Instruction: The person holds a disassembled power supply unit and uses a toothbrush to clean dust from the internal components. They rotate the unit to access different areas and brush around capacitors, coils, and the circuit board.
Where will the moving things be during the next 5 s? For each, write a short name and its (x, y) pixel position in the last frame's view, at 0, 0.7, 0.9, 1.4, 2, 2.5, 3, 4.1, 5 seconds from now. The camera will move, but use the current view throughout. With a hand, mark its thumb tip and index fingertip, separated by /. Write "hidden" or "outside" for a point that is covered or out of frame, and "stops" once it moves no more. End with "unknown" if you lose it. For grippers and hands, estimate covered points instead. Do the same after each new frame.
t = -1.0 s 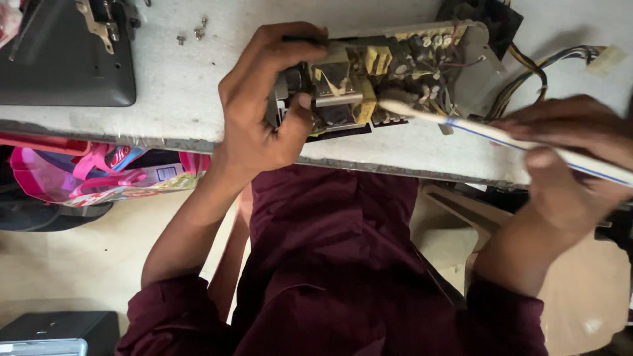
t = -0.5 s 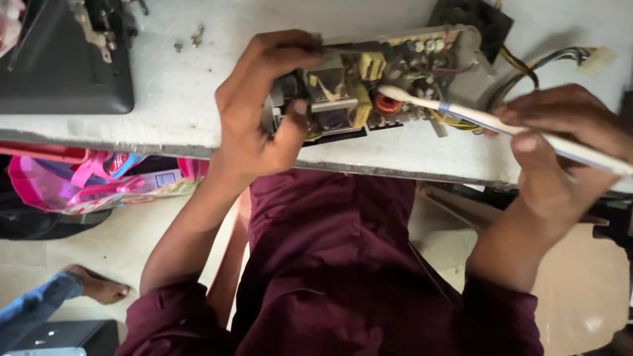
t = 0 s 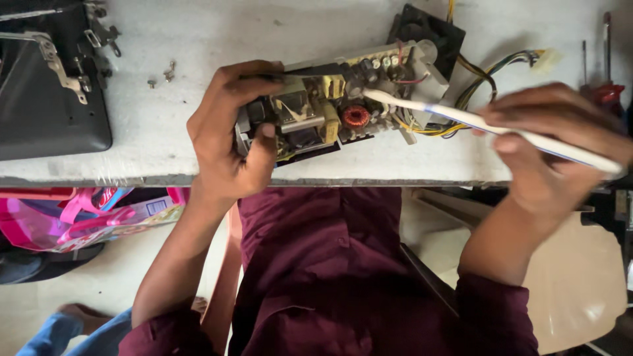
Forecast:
white toothbrush with blue stripes: (480, 122) (488, 66) (497, 114) (496, 55) (481, 42) (474, 48) (456, 45) (449, 56) (467, 84)
left hand: (275, 119)/(275, 80) (276, 116)/(275, 80) (274, 115)/(276, 80) (274, 117)/(275, 80) (271, 121)/(271, 84) (267, 128)/(272, 84) (265, 129)/(271, 85) (276, 126)/(283, 80) (271, 126)/(282, 75)
right hand: (488, 136)/(498, 117) (473, 113)/(467, 83) (480, 126)/(473, 102) (555, 30)/(538, 39) (525, 6)/(522, 22) (518, 9)/(516, 27) outside/(495, 17) (486, 40)/(467, 54) (507, 77)/(489, 77)

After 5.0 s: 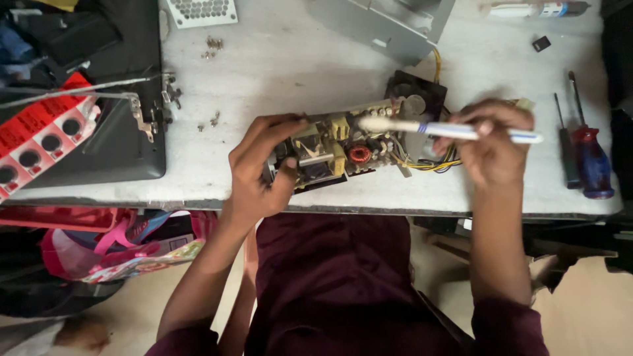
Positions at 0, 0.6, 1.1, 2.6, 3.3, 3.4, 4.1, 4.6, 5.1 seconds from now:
white toothbrush with blue stripes: (447, 130) (434, 162) (419, 182) (367, 186) (438, 185) (476, 159) (473, 82) (461, 62) (452, 87)
right hand: (477, 123)/(463, 123) (451, 163)/(445, 156) (419, 198)/(424, 175) (375, 201)/(373, 187) (452, 192)/(453, 186) (496, 161)/(496, 158) (492, 71)/(487, 74) (491, 54)/(486, 58) (455, 92)/(451, 82)

